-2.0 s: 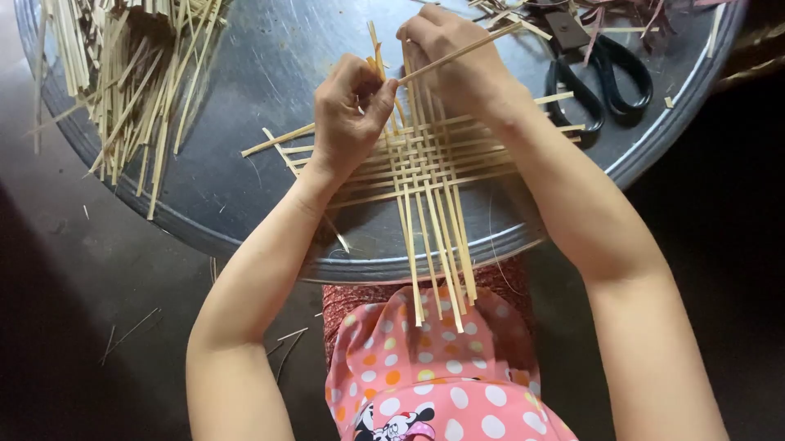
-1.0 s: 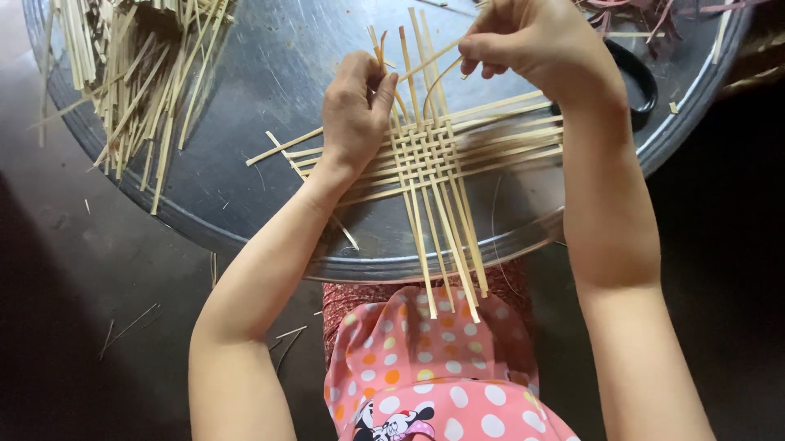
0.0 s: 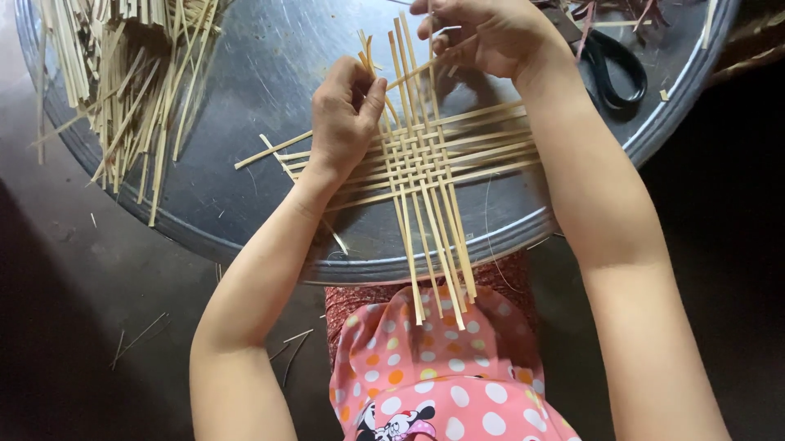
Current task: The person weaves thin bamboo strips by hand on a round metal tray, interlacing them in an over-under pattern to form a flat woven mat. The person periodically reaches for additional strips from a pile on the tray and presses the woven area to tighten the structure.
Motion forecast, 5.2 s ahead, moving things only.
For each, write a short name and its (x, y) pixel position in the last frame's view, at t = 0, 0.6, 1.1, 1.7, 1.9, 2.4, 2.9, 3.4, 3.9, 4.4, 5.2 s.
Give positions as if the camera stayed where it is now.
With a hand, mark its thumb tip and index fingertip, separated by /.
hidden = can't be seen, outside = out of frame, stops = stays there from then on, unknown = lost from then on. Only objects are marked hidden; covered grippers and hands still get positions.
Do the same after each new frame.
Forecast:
thin bamboo strip: (369, 97) (361, 100) (358, 107) (387, 111) (391, 112) (392, 110) (393, 110) (397, 120) (397, 127) (394, 128) (400, 128)
left hand: (381, 80)/(368, 94) (378, 77)/(366, 94) (377, 83)/(367, 89) (380, 84)/(366, 90) (381, 86)/(366, 92) (381, 86)/(364, 89) (399, 164)/(372, 109) (402, 165)/(385, 121) (402, 165)/(386, 129) (346, 117)/(332, 87) (191, 76)/(195, 68)
right hand: (433, 8)/(422, 10) (488, 19)/(492, 34) unknown

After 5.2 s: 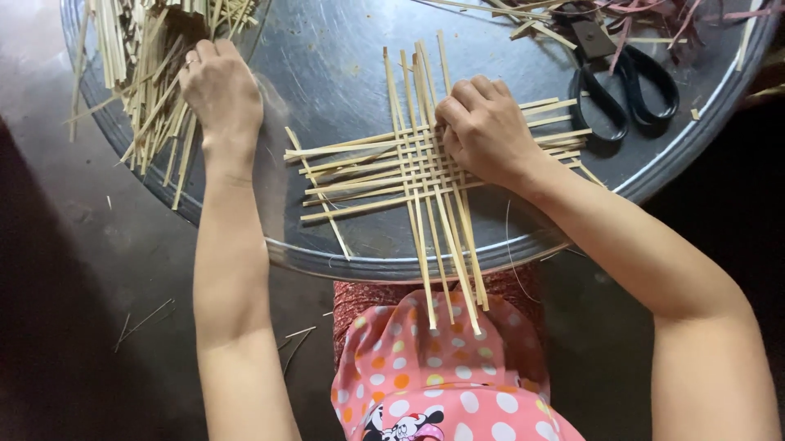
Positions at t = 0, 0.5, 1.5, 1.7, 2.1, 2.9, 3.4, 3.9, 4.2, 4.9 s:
thin bamboo strip: hidden hidden (376, 45) (378, 48) (375, 59) (377, 57) (386, 66) (387, 88) (391, 88) (401, 75)
left hand: (223, 65)/(228, 58) (380, 54)/(388, 55) (386, 64)/(382, 33) (391, 64)/(388, 48) (380, 76)/(382, 50) (385, 51)/(380, 60) (383, 69)/(390, 60) (397, 97)/(407, 89) (409, 88)/(400, 104) (404, 77)/(402, 90)
right hand: (454, 121)/(448, 119) (452, 108)/(446, 106) (413, 67)/(386, 29) (406, 68)/(382, 52) (404, 58)/(392, 54) (403, 57)/(397, 50) (409, 54)/(415, 48) (417, 54)/(417, 56) (405, 59)/(405, 57) (441, 34)/(417, 5)

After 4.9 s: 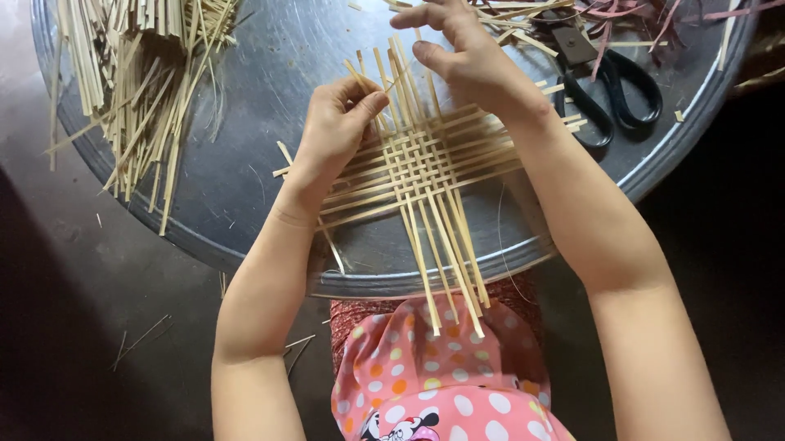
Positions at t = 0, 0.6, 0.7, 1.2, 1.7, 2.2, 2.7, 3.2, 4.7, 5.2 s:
woven bamboo mat: (420, 167) (421, 167) (420, 166) (419, 165) (409, 178) (401, 185) (403, 181) (403, 180) (400, 190) (400, 188)
thin bamboo strip: (383, 92) (397, 91) (396, 92) (392, 95) (380, 97) (399, 97) (379, 97) (379, 95) (389, 123) (382, 125)
left hand: (385, 94)/(384, 107) (388, 96)/(389, 107) (388, 96)/(389, 108) (389, 96)/(388, 106) (382, 94)/(378, 105) (383, 105)/(381, 116) (378, 100)/(385, 104) (378, 98)/(383, 99) (373, 131)/(370, 116) (355, 138)/(361, 129)
right hand: (420, 50)/(395, 22) (389, 59)/(379, 41) (390, 57)/(385, 49) (392, 64)/(396, 56) (416, 73)/(416, 88) (378, 85)/(381, 88) (430, 80)/(412, 88) (422, 70)/(394, 39) (384, 199)/(383, 171) (393, 199)/(398, 153)

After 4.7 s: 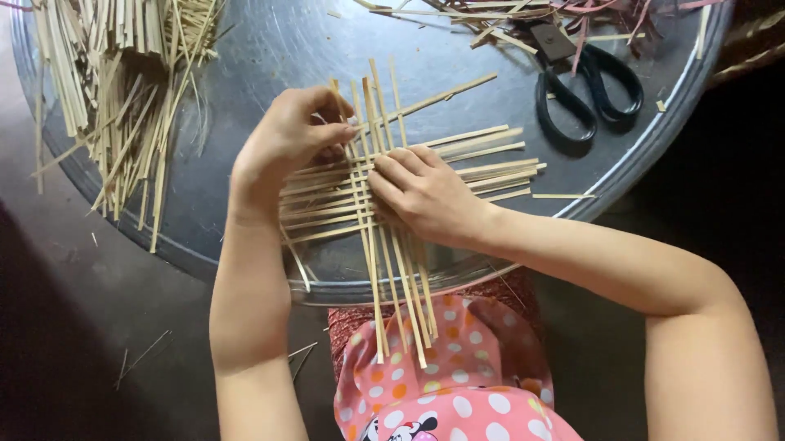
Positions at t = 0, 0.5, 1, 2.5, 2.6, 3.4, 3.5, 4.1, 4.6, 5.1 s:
woven bamboo mat: (385, 191) (386, 188) (381, 185) (388, 183) (388, 183) (382, 182) (384, 181) (385, 175) (381, 180) (385, 186)
thin bamboo strip: (370, 125) (364, 127) (368, 135) (376, 146) (375, 146) (369, 147) (371, 146) (374, 141) hidden hidden
left hand: (354, 134)/(351, 119) (337, 141)/(343, 132) (342, 143)/(345, 137) (375, 179)/(362, 150) (376, 179)/(362, 150) (370, 164)/(361, 142) (385, 194)/(378, 143) (389, 200)/(379, 145) (358, 157)/(348, 129) (136, 54)/(154, 64)
right hand: (369, 200)/(366, 173) (378, 201)/(380, 154) (376, 200)/(384, 138) (379, 204)/(390, 141) (378, 204)/(391, 142) (438, 102)/(439, 87) (425, 127)/(427, 107) (416, 199)/(405, 152) (397, 210)/(380, 156) (387, 199)/(391, 166)

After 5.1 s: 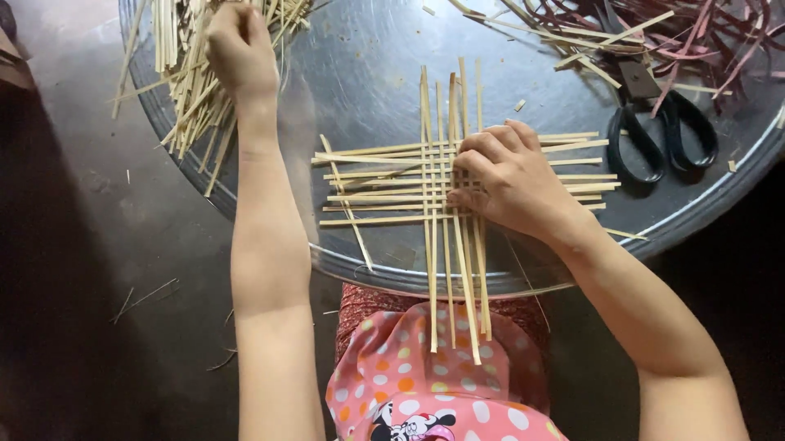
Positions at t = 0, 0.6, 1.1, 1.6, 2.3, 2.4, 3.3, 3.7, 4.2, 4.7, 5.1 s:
thin bamboo strip: hidden hidden hidden (179, 69) (438, 136) (467, 140) (401, 72) (413, 74) (396, 76) (401, 76) (420, 82)
left hand: (245, 5)/(258, 18) (159, 32)/(162, 34) (170, 41)/(176, 45) (173, 101)/(183, 105) (348, 202)/(352, 205) (356, 209)/(359, 212) (420, 74)/(424, 67) (424, 75)/(428, 75) (415, 69)/(412, 65) (425, 71)/(421, 60) (415, 84)/(421, 84)
right hand: (448, 194)/(459, 163) (452, 191)/(459, 164) (452, 187)/(457, 165) (452, 184)/(462, 166) (535, 102)/(511, 72) (551, 76)/(519, 71) (474, 103)/(455, 100) (459, 119)/(446, 110) (445, 119)/(437, 110) (431, 112)/(432, 116) (432, 112)/(434, 117)

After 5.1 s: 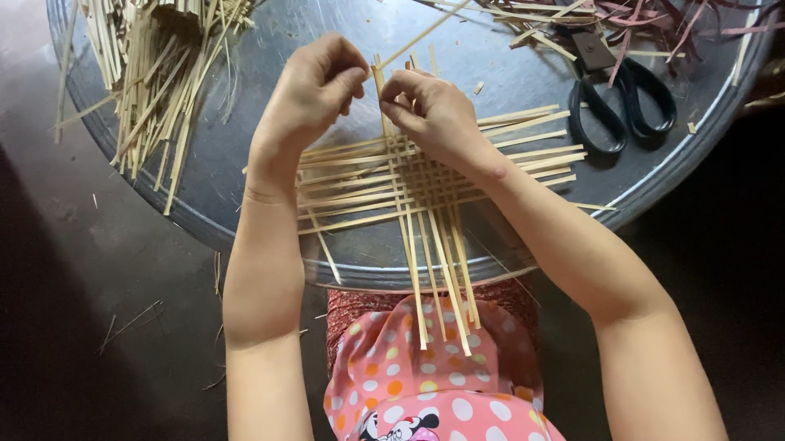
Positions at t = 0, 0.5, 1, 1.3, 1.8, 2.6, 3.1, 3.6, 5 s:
thin bamboo strip: (365, 76) (385, 89) (377, 79) (378, 79) (389, 76) (376, 77) (374, 79) (388, 81) (403, 88)
left hand: (361, 78)/(367, 77) (383, 94)/(378, 102) (374, 84)/(373, 89) (376, 81)/(375, 88) (383, 83)/(381, 87) (375, 80)/(375, 88) (374, 81)/(375, 81) (381, 89)/(380, 91) (407, 86)/(390, 101)
right hand: (384, 105)/(387, 111) (416, 99)/(394, 100) (408, 83)/(396, 41) (392, 86)/(379, 46) (390, 87)/(385, 56) (393, 68)/(393, 64) (401, 74)/(400, 71) (404, 77)/(405, 77) (410, 83)/(404, 66)

